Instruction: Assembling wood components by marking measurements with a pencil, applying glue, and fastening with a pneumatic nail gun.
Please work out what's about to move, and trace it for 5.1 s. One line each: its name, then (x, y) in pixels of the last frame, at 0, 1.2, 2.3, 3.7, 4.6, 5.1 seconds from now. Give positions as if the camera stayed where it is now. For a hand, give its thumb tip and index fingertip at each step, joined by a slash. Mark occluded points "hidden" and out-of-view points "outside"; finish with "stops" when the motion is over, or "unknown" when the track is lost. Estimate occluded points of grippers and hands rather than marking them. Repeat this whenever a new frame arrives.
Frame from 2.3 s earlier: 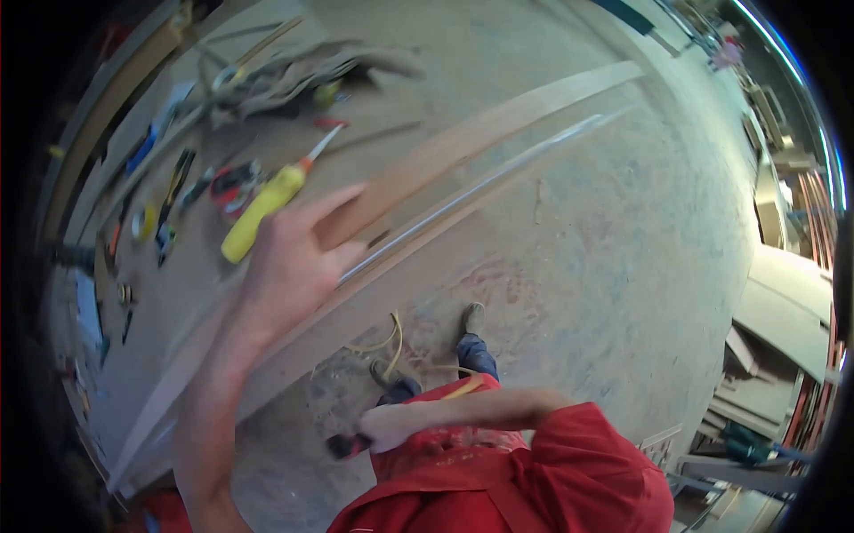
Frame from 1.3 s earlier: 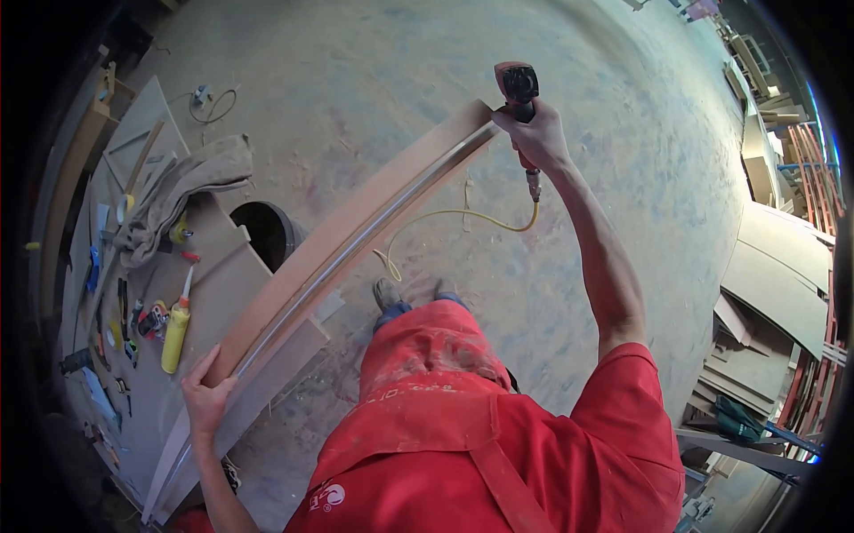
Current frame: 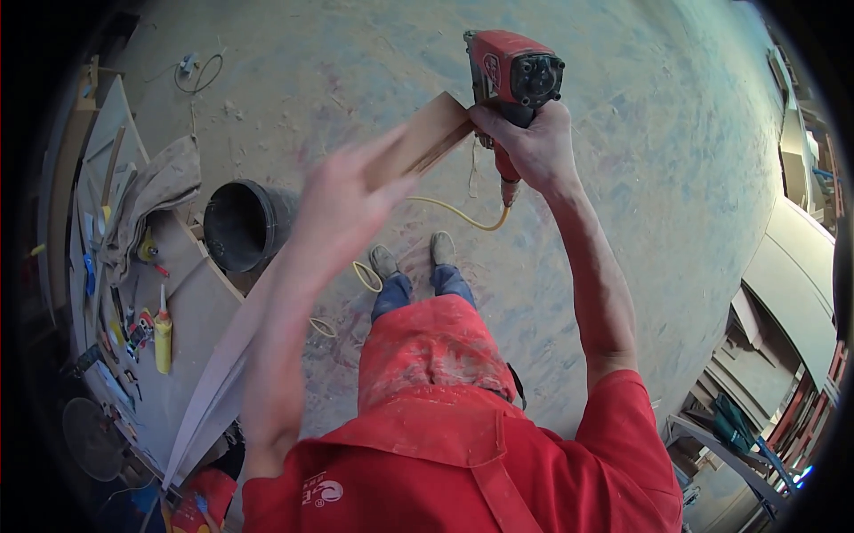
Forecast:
red pneumatic nail gun: (511, 77) (516, 77) (487, 93) (461, 101) (447, 128) (386, 177)
long wooden strip: (278, 277) (313, 209) (299, 225) (298, 230) (272, 276) (263, 292)
left hand: (398, 197)/(385, 139) (436, 137)/(438, 112) (401, 163)/(413, 137) (392, 168)/(409, 138) (345, 228)/(349, 203) (335, 243)/(337, 218)
right hand: (480, 117)/(485, 115) (485, 114)/(483, 104) (486, 126)/(494, 122) (459, 134)/(479, 131) (448, 161)/(474, 157) (389, 209)/(407, 201)

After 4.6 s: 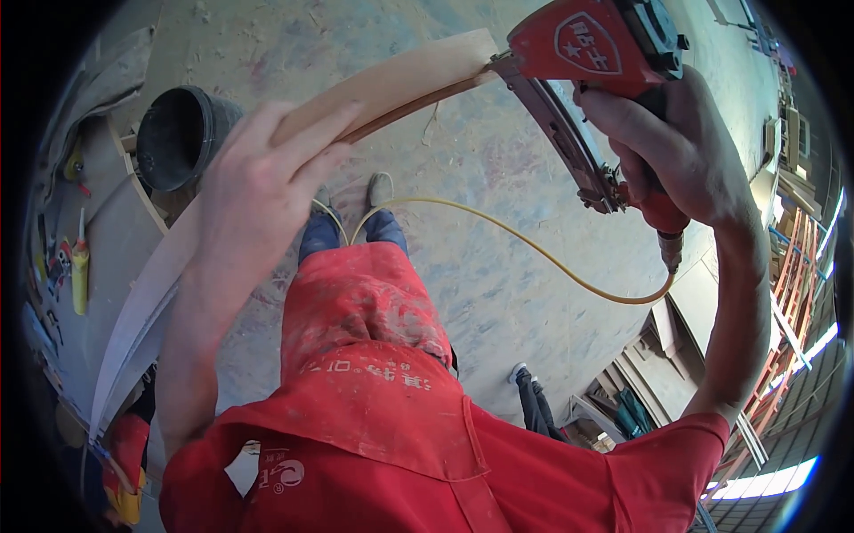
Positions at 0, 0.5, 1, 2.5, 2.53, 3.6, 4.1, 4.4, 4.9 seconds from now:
red pneumatic nail gun: (590, 64) (502, 81) (496, 86) (282, 337) (286, 343) (226, 291) (242, 242) (250, 212) (239, 231)
long wooden strip: (207, 207) (187, 233) hidden (156, 283) (154, 287) (173, 252) (175, 248) (174, 245) (165, 259)
left hand: (347, 143)/(367, 104) (318, 164)/(335, 124) unknown
right hand: (589, 106)/(590, 112) (504, 134)/(500, 131) (486, 144)/(490, 132) (272, 383)/(293, 312) (276, 387)/(296, 318) (234, 356)/(253, 244) (241, 300)/(265, 246) (248, 272)/(275, 232) (236, 277)/(269, 248)

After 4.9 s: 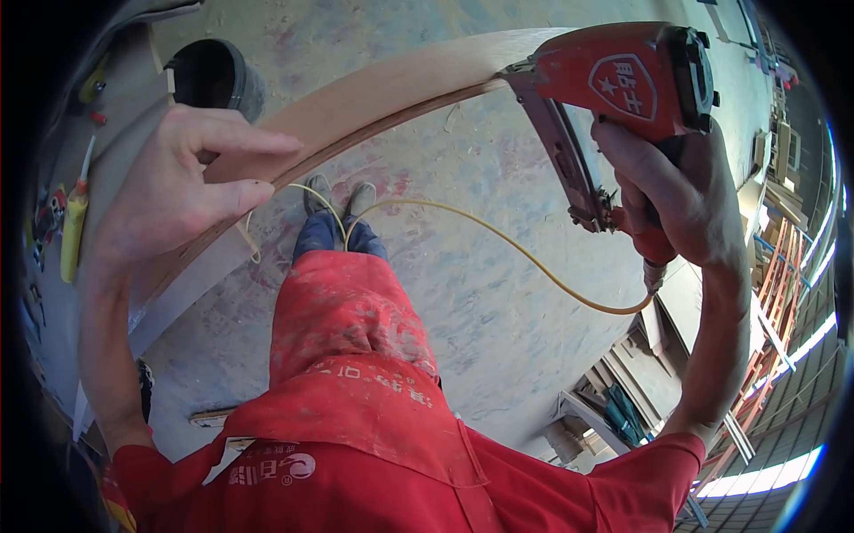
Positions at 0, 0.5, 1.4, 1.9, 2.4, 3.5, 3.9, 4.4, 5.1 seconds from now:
red pneumatic nail gun: (614, 96) (541, 93) (429, 176) (221, 283) (220, 289) (203, 296) (217, 274) (203, 327) (154, 327)
long wooden strip: (307, 125) (287, 133) (171, 266) (153, 276) (150, 288) (136, 289) (144, 275) (135, 314) (130, 292)
left hand: (252, 189)/(283, 147) (254, 184)/(290, 144) (157, 313)/(165, 262) (152, 305)/(161, 268) (148, 311)/(154, 277) (149, 314)/(149, 291) (157, 304)/(159, 283) (142, 342)/(138, 323) (141, 318)/(139, 301)
right hand: (613, 134)/(597, 128) (540, 151)/(523, 128) (416, 262)/(457, 207) (223, 337)/(265, 298) (227, 340)/(276, 324) (212, 351)/(268, 335) (224, 333)/(284, 323) (221, 374)/(265, 362) (169, 365)/(205, 359)

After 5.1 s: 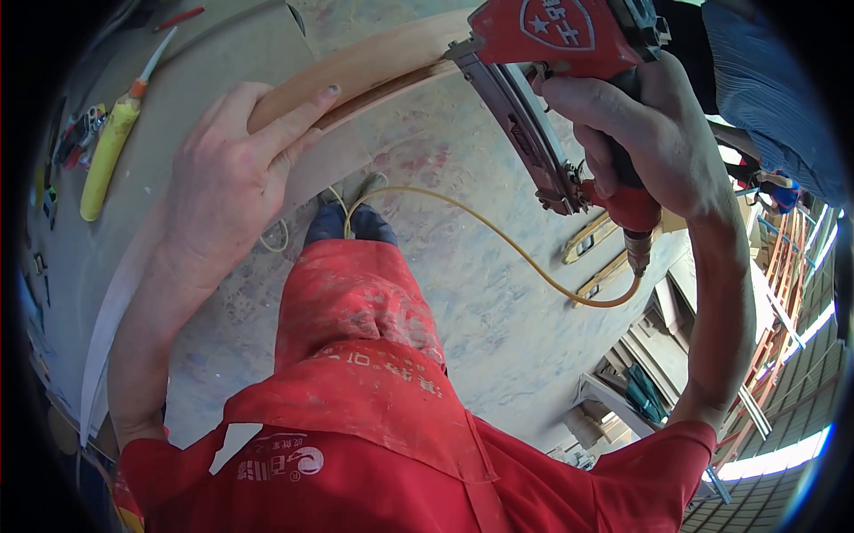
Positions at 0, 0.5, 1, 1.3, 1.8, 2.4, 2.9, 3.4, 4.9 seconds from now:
red pneumatic nail gun: (558, 43) (541, 84) (165, 332) (154, 333) (138, 334) (138, 356) (166, 287) (129, 341) (144, 336)
long wooden strip: (314, 84) (261, 134) (132, 285) (124, 287) (124, 290) (119, 320) (146, 261) (119, 300) (117, 305)
left hand: (297, 141)/(333, 95) (256, 195)/(285, 146) (141, 328)/(129, 305) (137, 328)/(125, 307) (136, 327)/(123, 309) (128, 350)/(116, 336) (148, 308)/(139, 286) (127, 335)/(116, 318) (134, 329)/(127, 309)
right hand: (557, 90)/(561, 120) (535, 160)/(545, 194) (184, 388)/(229, 357) unknown

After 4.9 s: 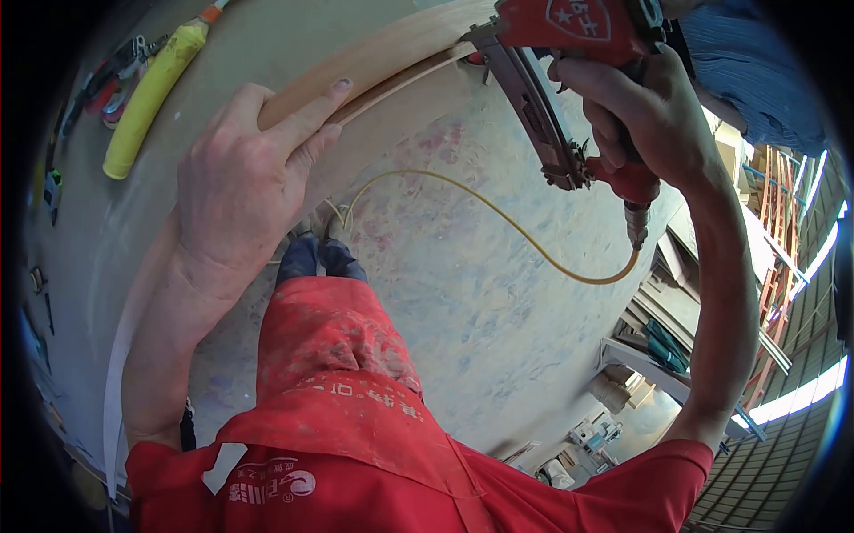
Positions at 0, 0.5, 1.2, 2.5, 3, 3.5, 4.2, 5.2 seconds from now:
red pneumatic nail gun: (571, 33) (576, 30) (416, 64) (254, 197) (262, 180) (211, 308) (146, 397) (147, 421)
long wooden strip: (318, 83) (293, 103) (233, 152) (176, 237) (172, 236) (158, 297) (131, 363) (127, 373)
left hand: (324, 135)/(341, 89) (266, 188)/(280, 134) (248, 199)/(262, 153) (189, 285)/(188, 245) (188, 282)/(186, 243) (179, 333)/(174, 303) (143, 392)/(134, 381) (143, 388)/(138, 376)
right hand: (569, 73)/(562, 87) (570, 74)/(576, 104) (413, 131)/(445, 155) (264, 263)/(292, 231) (271, 250)/(304, 232) (234, 354)/(262, 320) (174, 424)/(205, 426) (166, 442)/(190, 438)

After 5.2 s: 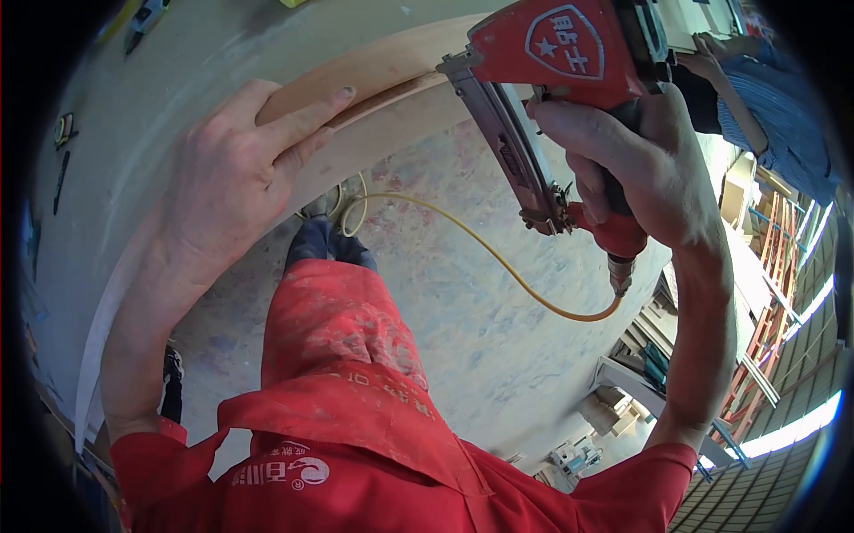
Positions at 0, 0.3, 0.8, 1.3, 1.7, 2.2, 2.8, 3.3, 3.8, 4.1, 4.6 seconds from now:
red pneumatic nail gun: (558, 60) (575, 33) (153, 504) (116, 395) (132, 407) (210, 250) (140, 339) (125, 330) (137, 367) (136, 373) (144, 309)
long wooden strip: (318, 85) (151, 322) (130, 452) (115, 352) (122, 357) (150, 257) (127, 310) (116, 300) (126, 327) (124, 334) (128, 292)
right hand: (552, 112)/(559, 143) (562, 83)/(570, 116) (164, 510)/(176, 509) (128, 411)/(144, 412) (146, 424)/(166, 421) (220, 306)/(262, 302) (150, 369)/(172, 353) (132, 359)/(146, 331) (147, 391)/(159, 369) (147, 397)/(158, 372) (153, 341)/(171, 320)

